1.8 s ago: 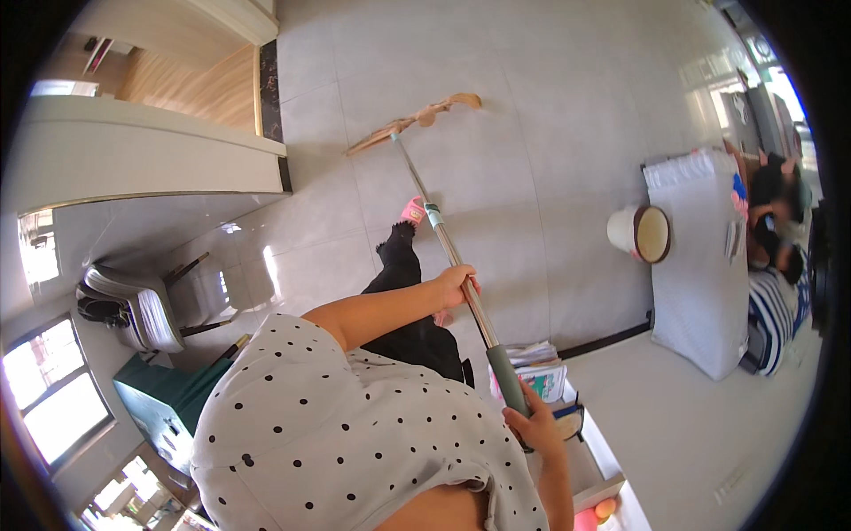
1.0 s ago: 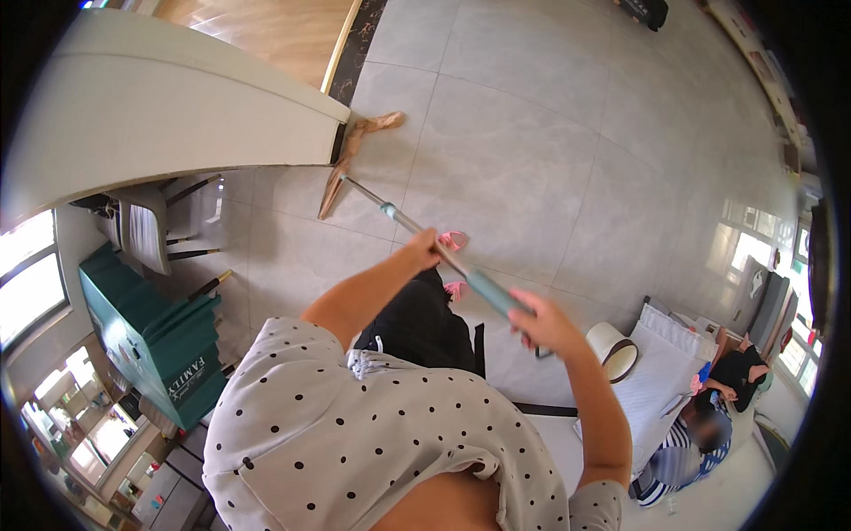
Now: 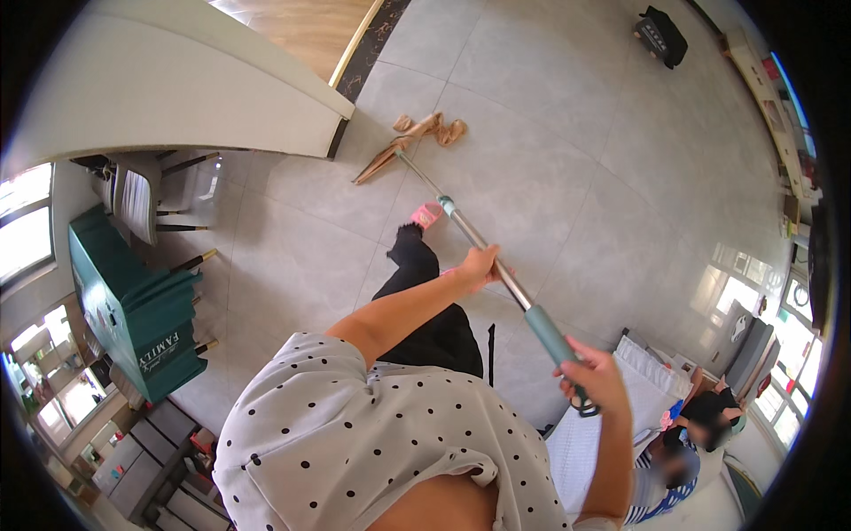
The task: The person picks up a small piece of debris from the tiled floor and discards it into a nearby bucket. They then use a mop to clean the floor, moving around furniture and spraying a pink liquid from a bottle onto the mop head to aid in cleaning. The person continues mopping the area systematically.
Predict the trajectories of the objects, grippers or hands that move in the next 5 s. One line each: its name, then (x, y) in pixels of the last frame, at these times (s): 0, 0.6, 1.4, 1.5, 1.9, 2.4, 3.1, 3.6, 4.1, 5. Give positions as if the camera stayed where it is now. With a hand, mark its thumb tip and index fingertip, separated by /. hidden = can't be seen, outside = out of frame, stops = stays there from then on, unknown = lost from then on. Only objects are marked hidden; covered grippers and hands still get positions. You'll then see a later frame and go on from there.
flat mop with steel pole, green grip and tan cloth: (456, 216) (441, 36) outside outside outside outside (431, 29) (472, 115) (460, 50) (477, 268)
left hand: (493, 247)/(492, 252) (496, 61)/(502, 70) outside outside outside outside (465, 77)/(460, 82) (497, 177)/(481, 172) (451, 118)/(446, 121) (445, 331)/(434, 332)
right hand: (563, 364)/(564, 336) (605, 33)/(599, 46) outside outside outside outside (500, 101)/(501, 106) (503, 274)/(500, 287) (453, 144)/(451, 148) (407, 420)/(421, 407)

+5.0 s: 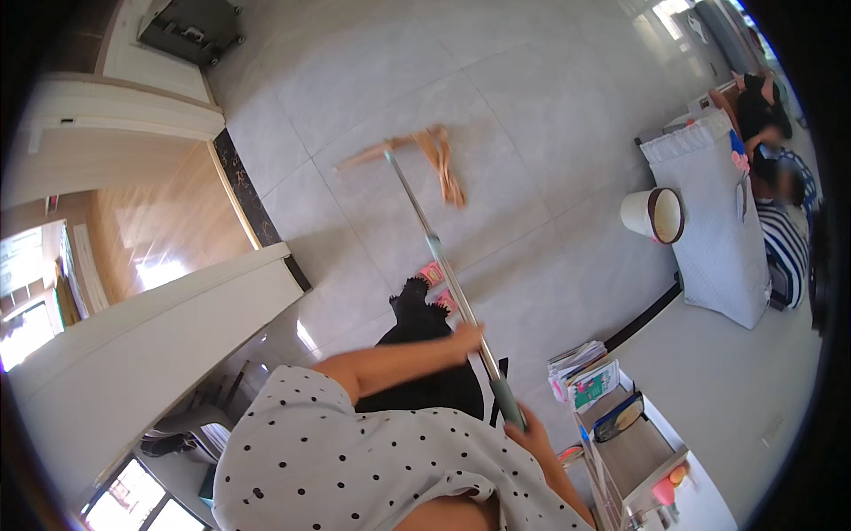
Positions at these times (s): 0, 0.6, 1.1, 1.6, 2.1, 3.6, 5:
flat mop with steel pole, green grip and tan cloth: (440, 256) (452, 199) (461, 288) (458, 138) (463, 153) (525, 336) (365, 281)
pink spray bottle: (664, 491) (664, 491) (664, 491) (664, 491) (664, 491) (663, 481) (495, 170)
left hand: (481, 321)/(476, 331) (483, 276)/(476, 281) (478, 374)/(475, 375) (470, 193)/(465, 204) (476, 213)/(472, 225) (460, 375)/(467, 372) (326, 376)/(348, 374)
right hand: (506, 423)/(513, 401) (497, 344)/(499, 329) (483, 454)/(496, 437) (476, 272)/(467, 272) (477, 297)/(470, 306) (672, 485)/(676, 494) (478, 132)/(470, 111)

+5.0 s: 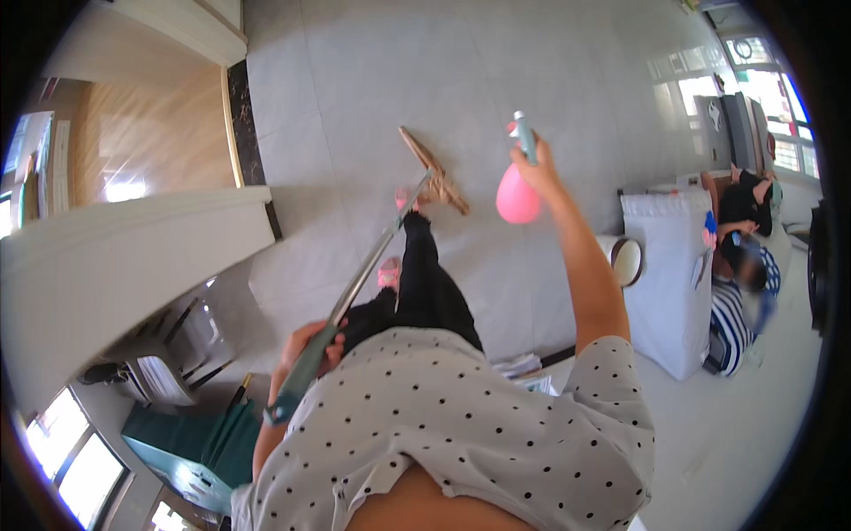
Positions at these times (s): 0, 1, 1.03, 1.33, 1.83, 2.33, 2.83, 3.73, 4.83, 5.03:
flat mop with steel pole, green grip and tan cloth: (383, 243) (388, 267) (388, 267) (387, 267) (393, 271) (405, 273) (411, 274) (406, 259) (364, 256) (361, 262)
pink spray bottle: (519, 186) (479, 96) (479, 97) (474, 97) (469, 103) (451, 125) (437, 123) (398, 98) (472, 108) (468, 98)
left hand: (324, 322)/(345, 324) (355, 253)/(358, 266) (355, 252)/(357, 266) (359, 246)/(359, 260) (375, 240)/(370, 255) (380, 263)/(381, 270) (388, 279)/(389, 285) (368, 269)/(368, 282) (348, 247)/(344, 242) (345, 213)/(346, 210)
right hand: (515, 152)/(513, 133) (480, 87)/(479, 88) (480, 87)/(479, 89) (479, 88)/(479, 88) (468, 96)/(469, 96) (436, 135)/(436, 128) (407, 158)/(406, 151) (390, 106)/(391, 96) (470, 92)/(473, 95) (458, 99)/(461, 93)

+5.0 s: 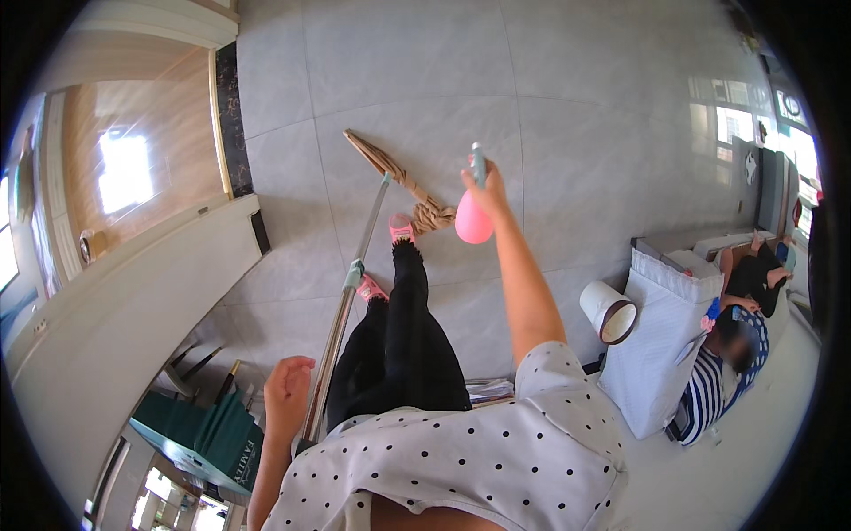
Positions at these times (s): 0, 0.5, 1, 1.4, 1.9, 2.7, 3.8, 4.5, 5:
flat mop with steel pole, green grip and tan cloth: (351, 284) (351, 284) (341, 239) (357, 167) (425, 224) (410, 139) (439, 160) (476, 138) (428, 204)
pink spray bottle: (475, 208) (294, 336) (253, 277) (258, 269) (278, 313) (422, 274) (407, 218) (431, 195) (398, 285)
left hand: (306, 371)/(309, 361) (285, 340)/(295, 311) (251, 281)/(254, 266) (221, 260)/(204, 199) (272, 303)/(281, 286) (434, 241)/(427, 247) (438, 257)/(423, 237) (460, 219)/(452, 220) (417, 306)/(409, 305)
right hand: (468, 170)/(474, 158) (293, 339)/(283, 318) (271, 376)/(279, 392) (329, 355)/(322, 359) (414, 449)/(410, 451) (415, 359)/(416, 333) (436, 355)/(429, 336) (441, 304)/(433, 297) (403, 388)/(401, 376)

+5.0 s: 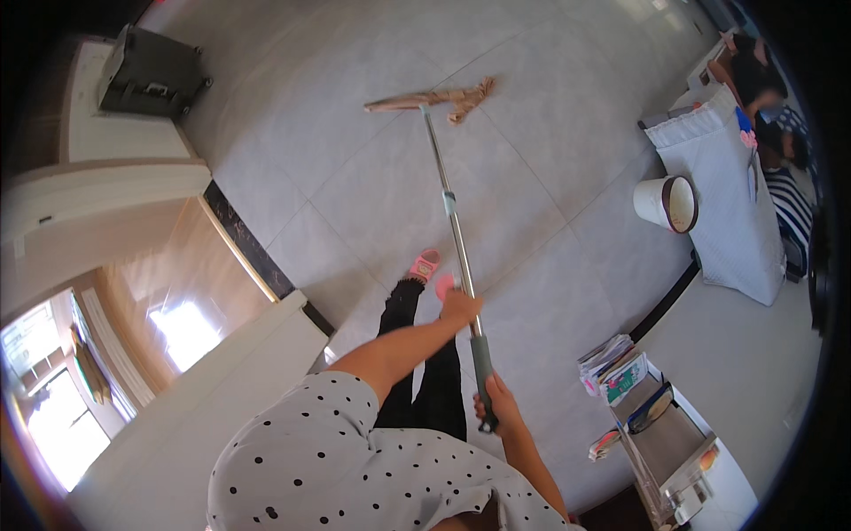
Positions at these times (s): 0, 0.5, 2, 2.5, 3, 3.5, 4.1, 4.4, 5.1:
flat mop with steel pole, green grip and tan cloth: (452, 216) (486, 295) (507, 288) (502, 366) (382, 372) (296, 343) (270, 295) (261, 279) (262, 231)
pink spray bottle: (447, 288) (497, 380) (396, 300) (440, 373) (395, 373) (349, 344) (340, 285) (338, 281) (293, 248)
left hand: (475, 297)/(468, 302) (521, 386)/(516, 388) (405, 313)/(410, 316) (447, 373)/(453, 374) (411, 356)/(424, 361) (335, 321)/(342, 330) (326, 258)/(330, 268) (317, 252)/(324, 261) (303, 236)/(304, 243)
right hand: (489, 377)/(484, 368) (518, 481)/(526, 458) (522, 423)/(532, 426) (515, 456)/(512, 447) (480, 464)/(483, 443) (331, 388)/(341, 378) (270, 320)/(305, 287) (283, 330)/(318, 294) (325, 298)/(330, 292)

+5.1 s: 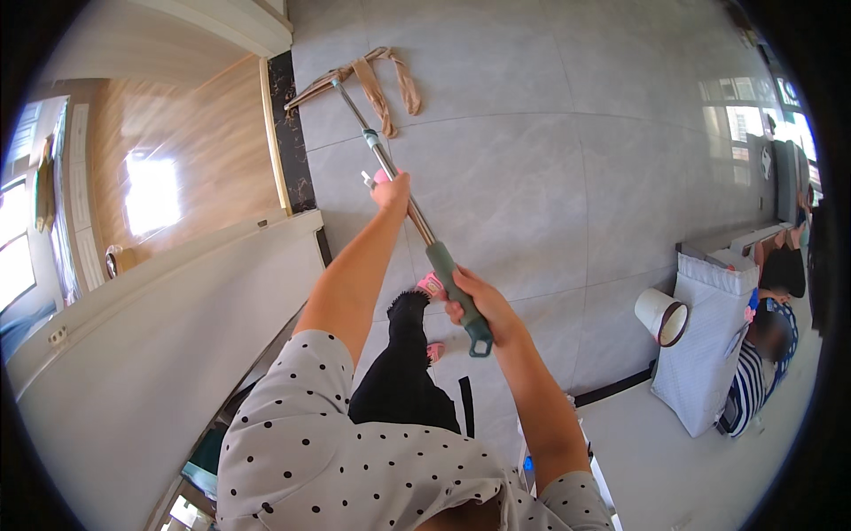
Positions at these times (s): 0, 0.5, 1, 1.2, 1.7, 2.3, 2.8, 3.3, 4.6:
flat mop with steel pole, green grip and tan cloth: (378, 150) (479, 306) (448, 202) (455, 229) (485, 404) (499, 401) (477, 397) (483, 352) (456, 445)
pink spray bottle: (382, 182) (473, 353) (427, 227) (414, 252) (464, 419) (468, 416) (449, 409) (468, 345) (451, 430)
left hand: (404, 177)/(394, 183) (495, 360)/(484, 355) (451, 237)/(443, 234) (447, 257)/(433, 253) (475, 427)/(466, 422) (487, 419)/(483, 415) (463, 421)/(455, 413) (474, 357)/(470, 355) (473, 438)/(466, 441)
right hand: (456, 276)/(445, 264) (514, 467)/(509, 456) (489, 372)/(478, 349) (477, 389)/(465, 371) (470, 515)/(461, 509) (474, 506)/(465, 496) (457, 507)/(448, 496) (479, 463)/(471, 458) outside/(491, 521)

